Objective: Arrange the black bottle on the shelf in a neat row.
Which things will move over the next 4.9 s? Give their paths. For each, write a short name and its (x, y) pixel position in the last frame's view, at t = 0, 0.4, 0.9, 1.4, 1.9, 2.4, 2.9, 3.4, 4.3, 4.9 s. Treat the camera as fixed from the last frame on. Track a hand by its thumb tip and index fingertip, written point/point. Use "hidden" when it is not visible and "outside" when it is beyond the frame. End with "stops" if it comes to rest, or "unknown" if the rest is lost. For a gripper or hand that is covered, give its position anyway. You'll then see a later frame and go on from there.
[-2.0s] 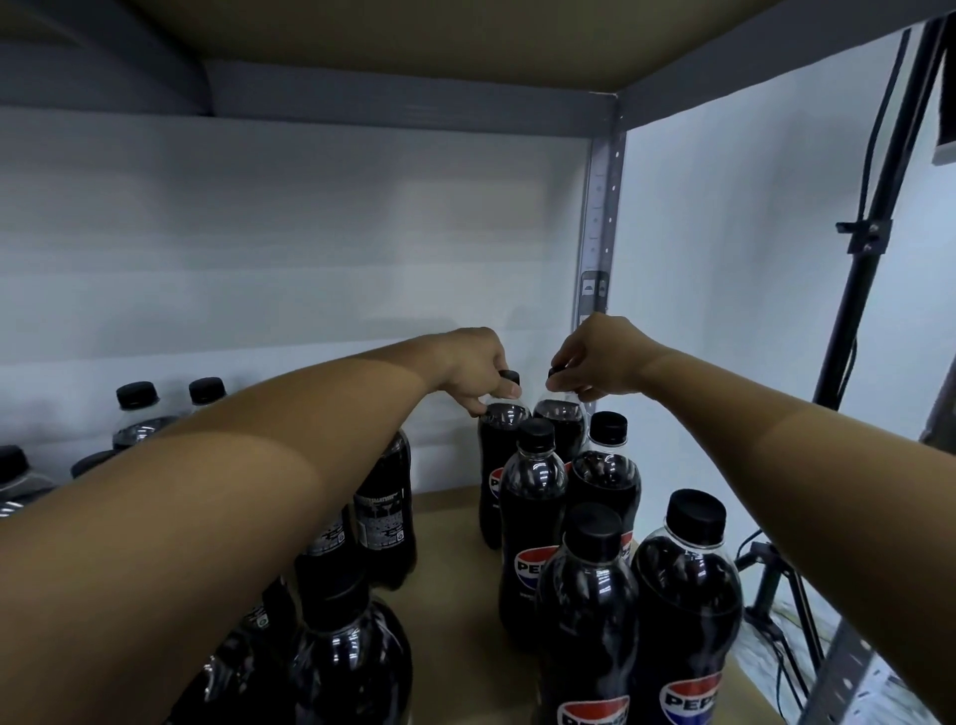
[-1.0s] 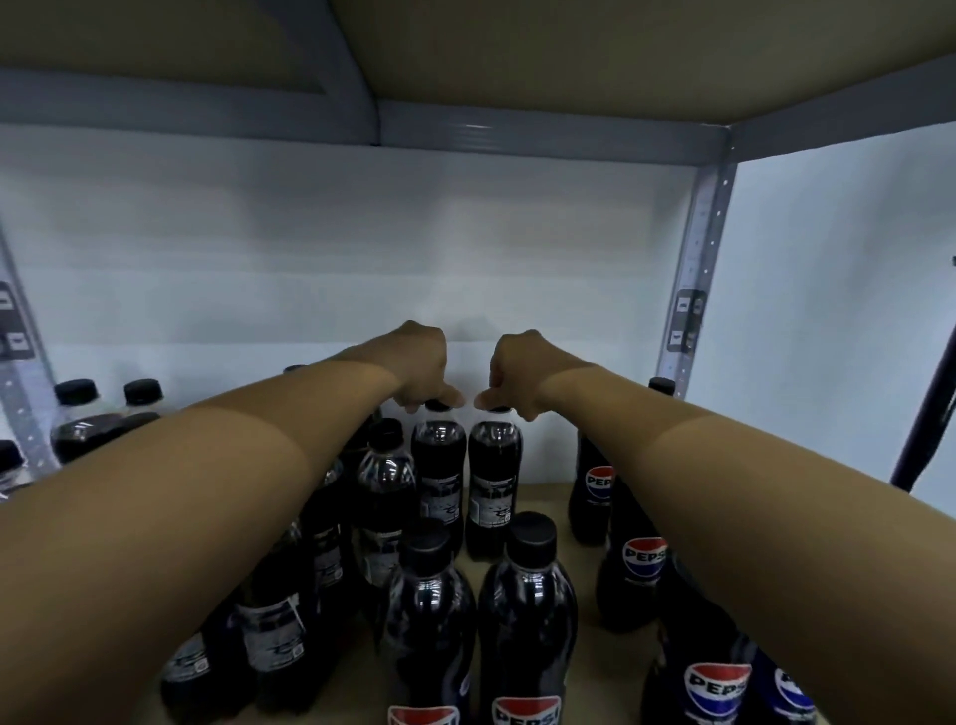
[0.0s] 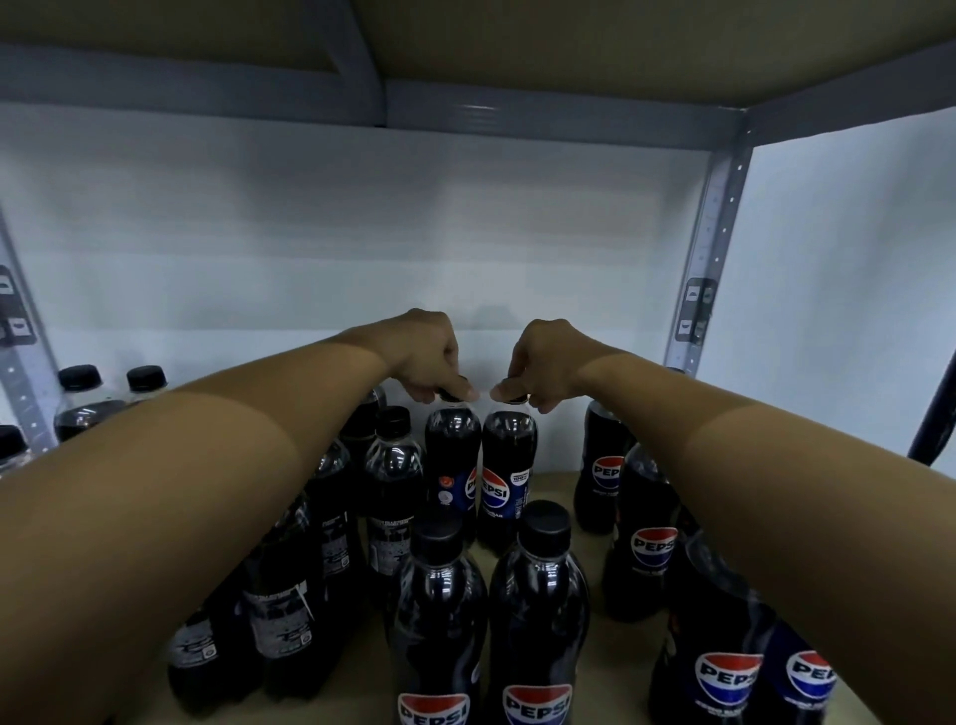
black Pepsi bottle: (451, 463) (454, 464) (454, 467) (495, 494) (507, 500) stops
black Pepsi bottle: (508, 466) (510, 464) (512, 466) (559, 484) (585, 528) (580, 493) stops
black Pepsi bottle: (333, 523) (333, 523) (333, 523) (333, 523) (333, 523) (333, 523) (334, 509) (338, 510) (351, 500) (350, 499)
black Pepsi bottle: (393, 498) (393, 498) (393, 498) (393, 498) (393, 498) (393, 498) (399, 515) (405, 507) (415, 494) (417, 495)
left hand: (481, 395)/(454, 384) (468, 400)/(471, 379) (465, 408)/(460, 398) (511, 429)/(503, 420) (529, 458)/(517, 444) (499, 421)/(495, 394) (344, 425)/(294, 418) (351, 425)/(330, 410) (349, 427)/(354, 399) (354, 431)/(358, 402)
right hand: (491, 394)/(521, 392) (498, 400)/(503, 375) (509, 398)/(511, 393) (552, 419)/(554, 414) (575, 443)/(579, 443) (555, 440)/(553, 398) (361, 423)/(411, 414) (372, 424)/(393, 405) (406, 426)/(406, 403) (404, 431)/(414, 412)

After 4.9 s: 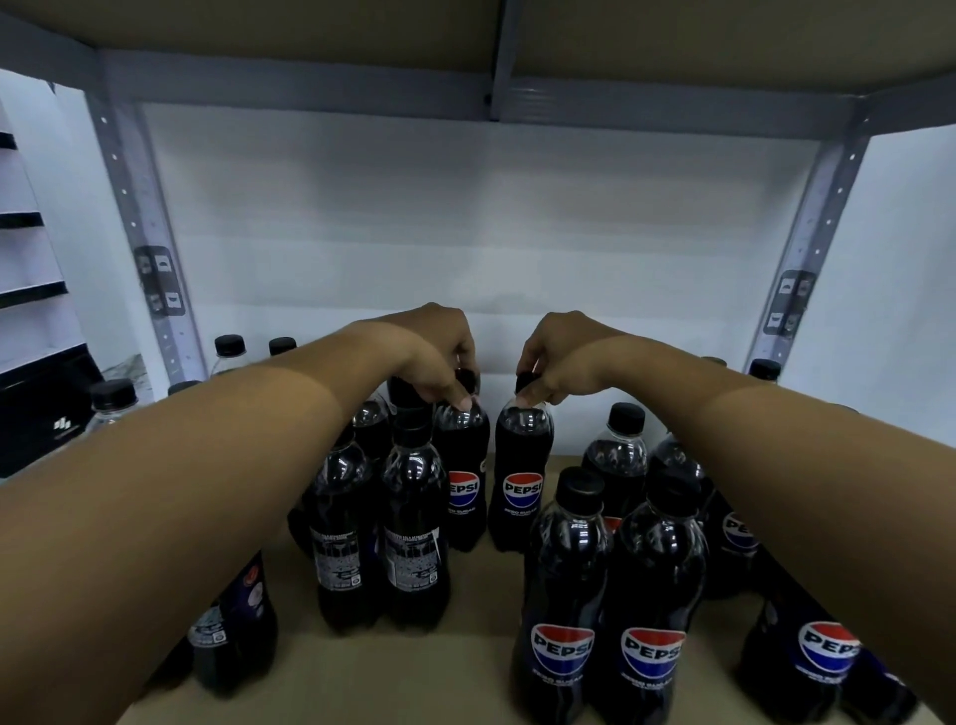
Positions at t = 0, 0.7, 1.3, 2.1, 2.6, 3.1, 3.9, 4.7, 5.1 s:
black Pepsi bottle: (617, 463) (617, 463) (617, 463) (617, 463) (617, 463) (607, 473) (548, 448) (529, 448) (531, 468)
black Pepsi bottle: (672, 460) (672, 460) (672, 460) (672, 460) (672, 460) (690, 511) (636, 460) (630, 470) (623, 449)
black Pepsi bottle: (462, 463) (533, 438) (548, 429) (548, 428) (561, 389) stops
black Pepsi bottle: (523, 463) (584, 429) (597, 408) (602, 405) (619, 394) stops
left hand: (472, 402)/(471, 377) (547, 383)/(534, 372) (563, 375)/(552, 361) (563, 376)/(552, 360) (596, 367)/(586, 336) (642, 438)/(621, 410) (568, 418)/(558, 406) (560, 413)/(546, 399) (560, 341)/(541, 342)
right hand: (516, 405)/(522, 388) (583, 380)/(584, 373) (597, 368)/(597, 359) (595, 371)/(597, 360) (616, 377)/(612, 351) (697, 440)/(680, 411) (620, 420)/(624, 401) (597, 414)/(602, 397) (608, 350)/(627, 346)

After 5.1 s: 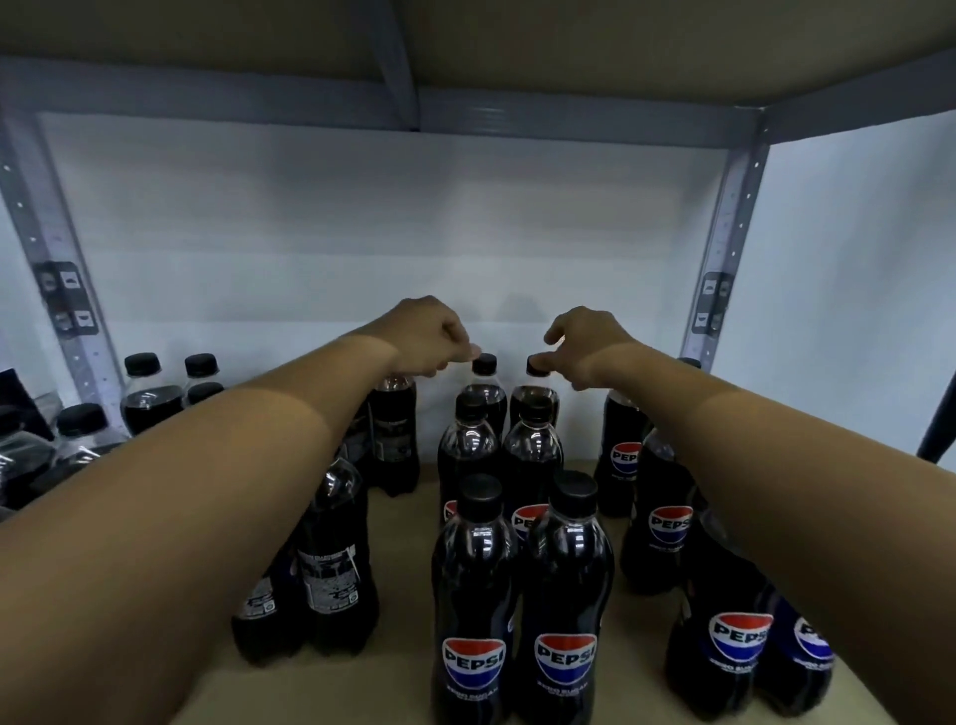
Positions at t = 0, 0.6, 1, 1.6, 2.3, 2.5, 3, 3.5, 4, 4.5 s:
black Pepsi bottle: (484, 393) (486, 399) (462, 400) (458, 398) (399, 509) stops
black Pepsi bottle: (535, 393) (527, 396) (511, 402) (507, 400) (504, 386) stops
black Pepsi bottle: (266, 601) (266, 601) (266, 601) (266, 601) (266, 601) (211, 581) (212, 581) (217, 580) stops
left hand: (482, 347)/(467, 349) (493, 373)/(480, 365) (475, 374)/(464, 365) (476, 377)/(453, 349) (339, 397)/(331, 397) (287, 425)/(267, 423) (246, 460)/(240, 446) (263, 460)/(231, 459) (255, 470)/(215, 465) (248, 478)/(229, 461)
right hand: (531, 355)/(552, 350) (524, 367)/(535, 367) (508, 362)/(518, 367) (510, 381)/(521, 363) (393, 381)/(404, 357) (299, 442)/(335, 413) (305, 457)/(320, 424) (292, 455)/(329, 444) (284, 460)/(326, 443) (281, 463)/(319, 446)

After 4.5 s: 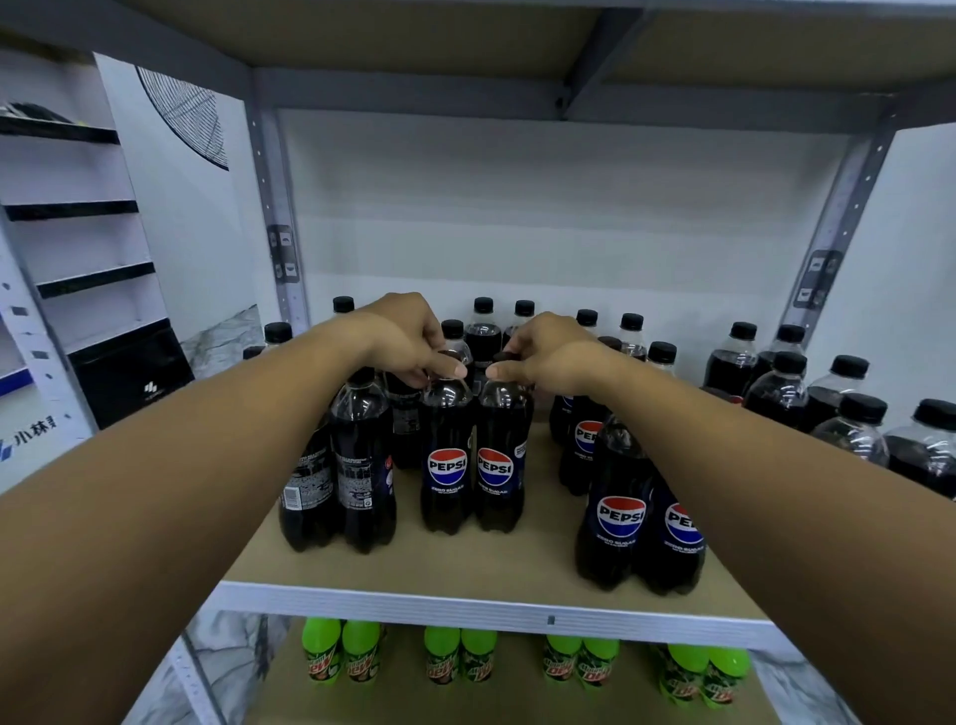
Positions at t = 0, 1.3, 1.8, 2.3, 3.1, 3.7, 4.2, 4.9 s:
black Pepsi bottle: (447, 447) (433, 481) stops
black Pepsi bottle: (502, 447) (500, 480) (502, 482) (503, 479) (509, 493) stops
black Pepsi bottle: (405, 419) (405, 419) (405, 419) (405, 419) (405, 419) (405, 389) stops
black Pepsi bottle: (454, 344) (454, 344) (454, 344) (454, 344) (454, 344) (451, 377) stops
left hand: (468, 377)/(445, 367) (455, 412)/(420, 393) (459, 409)/(441, 371) (456, 411)/(439, 381) (416, 309)/(405, 296) (419, 331)/(409, 326) stops
right hand: (487, 370)/(503, 364) (483, 403)/(498, 405) (483, 411)/(494, 390) (482, 408)/(497, 385) (454, 316)/(480, 318) (444, 333)/(451, 329) (442, 336)/(449, 330) (440, 335)/(459, 329)

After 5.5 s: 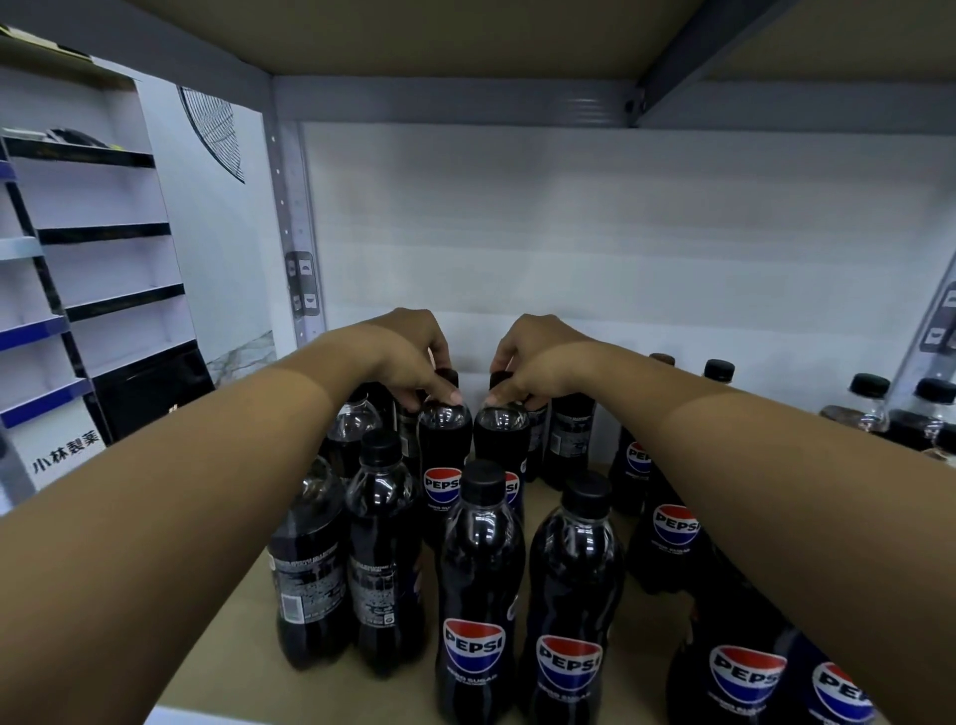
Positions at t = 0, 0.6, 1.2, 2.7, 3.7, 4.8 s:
black Pepsi bottle: (444, 456) (487, 444) (504, 451) stops
black Pepsi bottle: (502, 445) (550, 455) (576, 454) (576, 430) stops
black Pepsi bottle: (531, 438) (531, 438) (531, 438) (537, 384) stops
black Pepsi bottle: (568, 437) (568, 437) hidden (583, 386) (593, 390) (593, 393)
left hand: (463, 403)/(447, 382) (509, 400)/(490, 383) (523, 410)/(508, 382) (542, 348)/(510, 346) (552, 354)/(532, 349) (537, 364)/(527, 353)
right hand: (489, 406)/(497, 383) (538, 404)/(540, 376) (554, 409)/(554, 385) (567, 348)/(596, 344) (568, 356)/(584, 349) (573, 363)/(579, 357)

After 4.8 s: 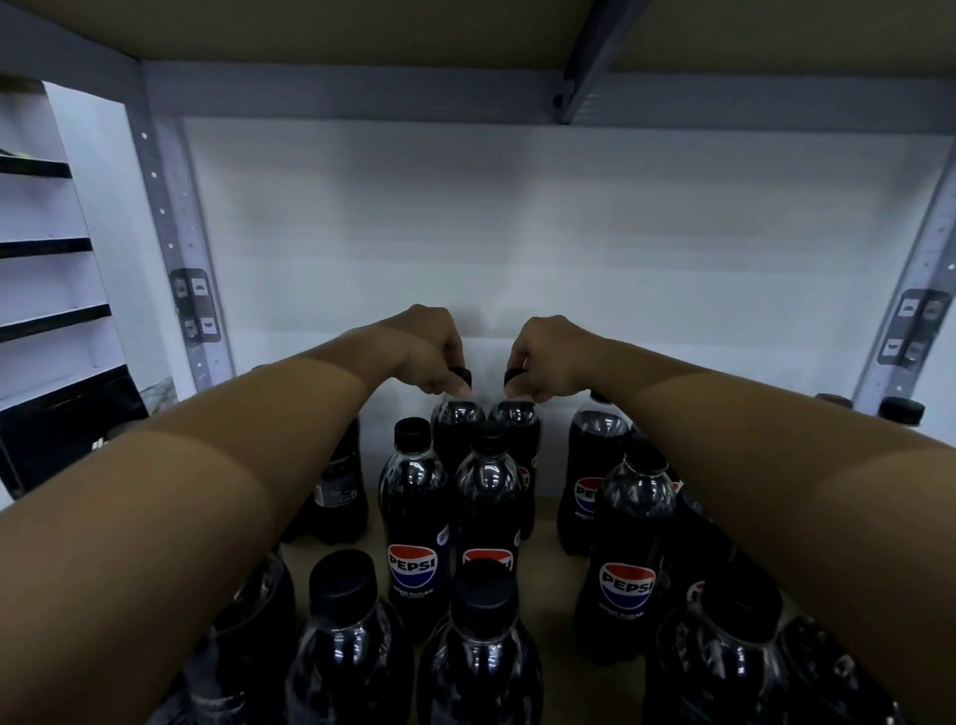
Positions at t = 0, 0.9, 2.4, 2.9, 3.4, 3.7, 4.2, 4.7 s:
black Pepsi bottle: (457, 426) (448, 428) (396, 408) stops
black Pepsi bottle: (517, 435) (501, 431) (457, 418) stops
black Pepsi bottle: (239, 643) (239, 643) (239, 643) (239, 643) (241, 668) (228, 680) stops
left hand: (468, 394)/(458, 381) (443, 392)/(460, 379) (400, 391)/(419, 362) (193, 485)/(206, 463) (99, 540)/(126, 516) (109, 541)/(97, 513) (109, 545)/(92, 524) (85, 562)/(102, 522)
right hand: (509, 391)/(516, 383) (502, 393)/(501, 388) (463, 396)/(465, 353) (160, 525)/(234, 505) (168, 568)/(215, 520) (99, 570)/(212, 524) (95, 579)/(200, 516) (121, 582)/(191, 515)

